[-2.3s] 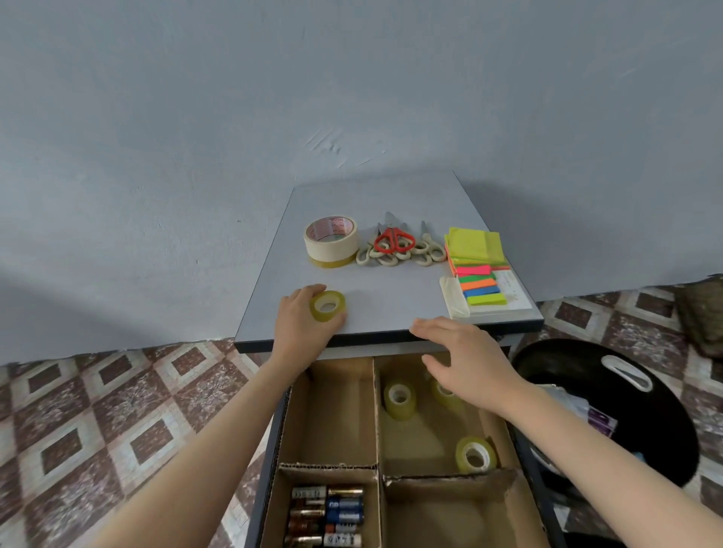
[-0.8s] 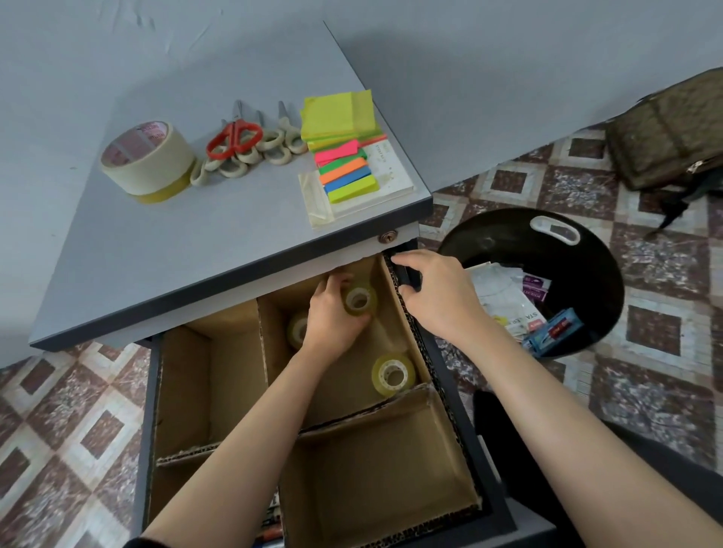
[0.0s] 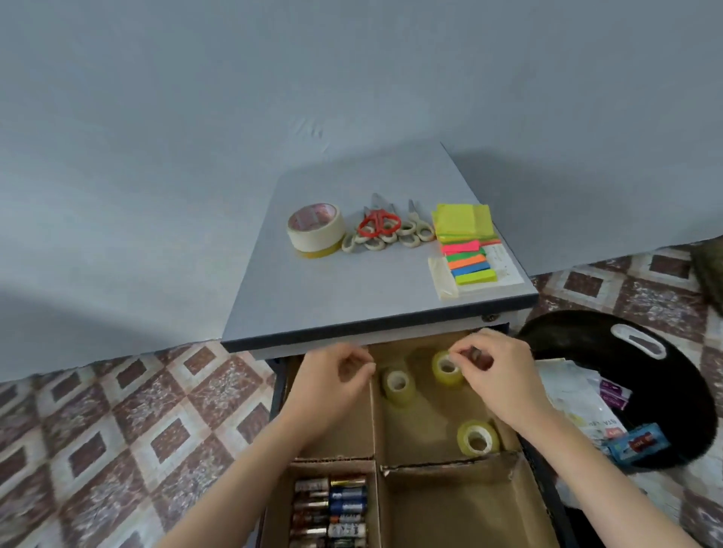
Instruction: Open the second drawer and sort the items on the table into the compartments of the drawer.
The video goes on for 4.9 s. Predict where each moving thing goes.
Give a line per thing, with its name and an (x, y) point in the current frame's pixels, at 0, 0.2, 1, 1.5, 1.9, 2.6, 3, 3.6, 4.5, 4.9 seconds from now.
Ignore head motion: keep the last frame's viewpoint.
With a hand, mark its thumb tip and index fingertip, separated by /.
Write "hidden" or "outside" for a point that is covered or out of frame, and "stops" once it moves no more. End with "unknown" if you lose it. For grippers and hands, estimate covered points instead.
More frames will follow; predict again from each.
wide cream masking tape roll: (315, 226) (315, 226) (302, 221) (234, 273) (209, 301) (244, 373) (323, 397) (338, 383) (420, 400) (413, 413)
thin yellow tape ring: (320, 249) (320, 249) (320, 249) (313, 238) (310, 249) (376, 355) (427, 426) (415, 427) hidden hidden
left hand: (373, 364)/(377, 358) (321, 294)/(322, 292) (299, 236)/(291, 233) (234, 296)/(228, 292) (210, 324)/(204, 319) (240, 403)/(235, 394) (314, 430)/(311, 413) (329, 413)/(325, 395) (410, 435)/(407, 415) (405, 438)/(404, 419)
right hand: (451, 355)/(447, 352) (413, 331)/(410, 328) (411, 344)/(407, 345) (325, 258)/(314, 238) (318, 261)/(316, 264) (396, 386)/(391, 385) (443, 438)/(444, 435) (458, 424)/(427, 403) (442, 383)/(440, 364) (430, 391)/(429, 372)

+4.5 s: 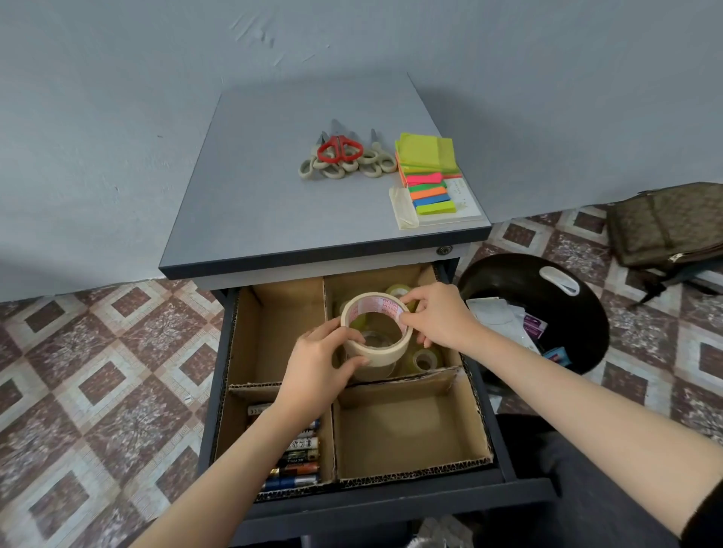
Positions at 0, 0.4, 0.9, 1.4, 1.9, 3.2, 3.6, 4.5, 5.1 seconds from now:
wide cream masking tape roll: (375, 328) (367, 341) (367, 348) stops
red-handled scissors: (339, 145) (339, 145) (339, 145) (339, 145) (339, 145) (337, 140) (333, 142) (400, 139) (414, 136)
small white-handled scissors: (312, 163) (312, 163) (312, 163) (312, 163) (312, 163) (312, 163) (312, 163) (317, 146) (293, 143)
left hand: (365, 359)/(363, 342) (360, 362)/(359, 347) (363, 361)/(361, 358) (359, 360)/(360, 364) (358, 361)/(359, 364) (305, 210)/(304, 183) (298, 199)/(301, 184) (327, 156)/(295, 145) (314, 154)/(277, 146)
right hand: (397, 313)/(395, 296) (384, 321)/(383, 306) (383, 333)/(382, 318) (385, 329)/(382, 315) (383, 330)/(383, 320) (319, 147)/(359, 149) (309, 150)/(348, 142) (386, 151)/(422, 162) (399, 149)/(426, 161)

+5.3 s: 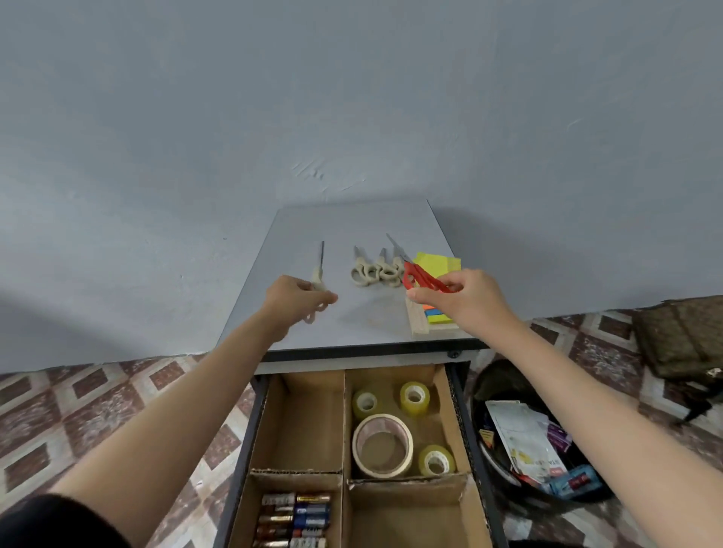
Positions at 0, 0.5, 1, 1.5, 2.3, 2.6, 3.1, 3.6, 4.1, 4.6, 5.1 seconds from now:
red-handled scissors: (415, 271) (380, 400) (370, 426) (378, 420) (359, 442) (309, 430) (286, 436) (305, 434) (315, 442) stops
small white-handled scissors: (317, 282) (293, 438) (308, 422) (313, 434) (309, 451) stops
left hand: (334, 293)/(322, 299) (308, 472)/(295, 443) (314, 454)/(299, 411) (320, 457)/(304, 430) (268, 424)/(261, 391) (264, 444)/(258, 412) (261, 447)/(260, 415) (267, 446)/(260, 413) (276, 424)/(263, 402) (346, 309)/(343, 292) (405, 291)/(397, 271)
right hand: (405, 285)/(428, 302) (368, 435)/(383, 425) (363, 466)/(374, 442) (370, 457)/(384, 434) (344, 482)/(368, 456) (286, 458)/(327, 452) (270, 450)/(293, 440) (314, 449)/(312, 438) (342, 383)/(334, 391) (414, 317)/(410, 323) (428, 304)/(426, 312)

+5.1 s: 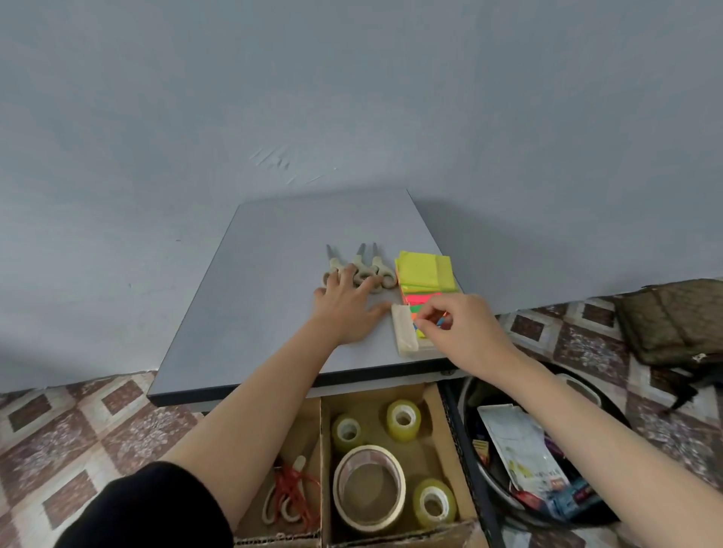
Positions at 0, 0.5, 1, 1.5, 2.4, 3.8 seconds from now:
small white-handled scissors: (336, 267) (310, 286) (281, 314) (280, 302) (290, 320) (290, 320)
small white-handled scissors: (360, 267) (337, 287) (310, 319) (312, 313) (217, 405) hidden
small white-handled scissors: (381, 269) (365, 291) (346, 327) (343, 328) (332, 383) (362, 478)
left hand: (388, 298)/(377, 273) (363, 322)/(355, 296) (344, 357)/(336, 316) (329, 323)/(303, 293) (241, 426)/(208, 394) (281, 462)/(274, 419)
right hand: (417, 316)/(415, 326) (389, 320)/(389, 330) (347, 330)/(346, 340) (347, 330)/(349, 336) (306, 390)/(337, 377) (343, 500)/(359, 492)

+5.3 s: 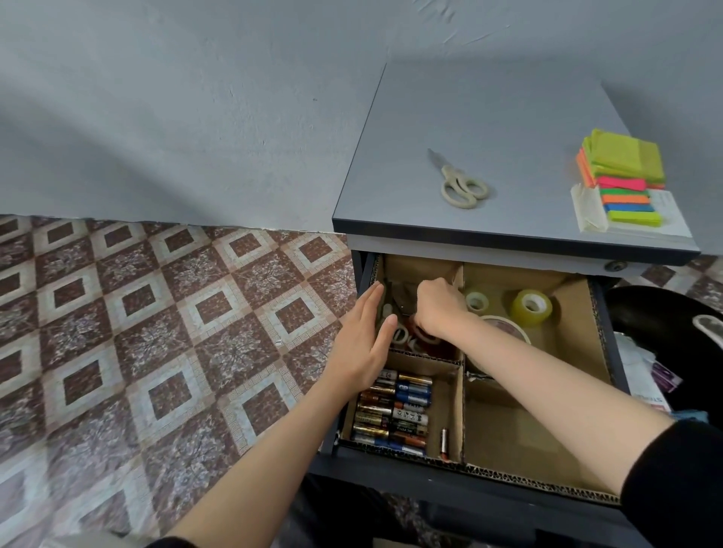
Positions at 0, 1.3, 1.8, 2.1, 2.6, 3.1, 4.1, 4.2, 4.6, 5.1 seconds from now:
small white-handled scissors: (456, 182) (456, 182) (456, 164) (471, 221) (432, 318) (432, 317) (440, 323) stops
left hand: (394, 315)/(382, 281) (459, 181)/(445, 178) (479, 186)/(441, 178) (485, 246)/(453, 244) (444, 350)/(414, 336) (440, 334)/(421, 326) (539, 211)/(535, 196) (537, 191)/(530, 171) (535, 210)/(528, 187) (534, 210)/(527, 190)
right hand: (418, 308)/(420, 306) (536, 291)/(529, 293) (542, 298)/(539, 307) (540, 307)/(534, 317) (530, 320)/(524, 327) (526, 318)/(524, 325) (633, 229)/(621, 238) (654, 210)/(639, 216) (647, 204)/(629, 200) (642, 213)/(630, 216)

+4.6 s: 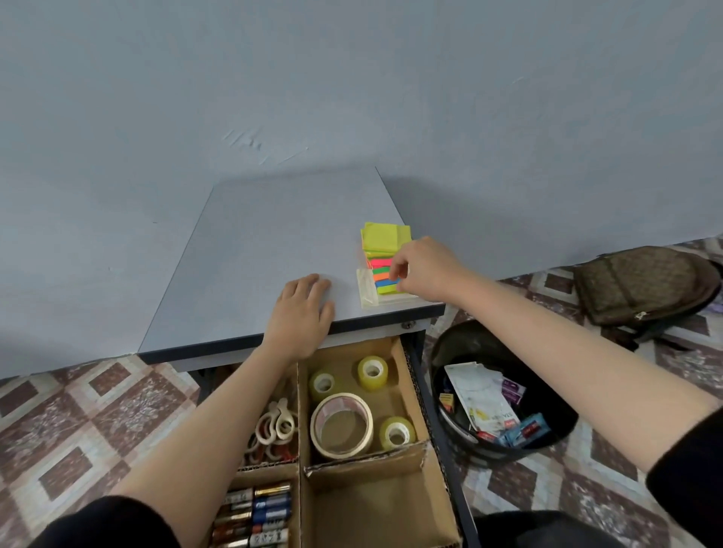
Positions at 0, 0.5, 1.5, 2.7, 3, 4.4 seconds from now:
right hand: (399, 277)/(390, 276) (400, 284)/(395, 287) (396, 286)/(390, 283) (399, 282)/(387, 283) (389, 290)/(386, 288) (389, 281)/(381, 281)

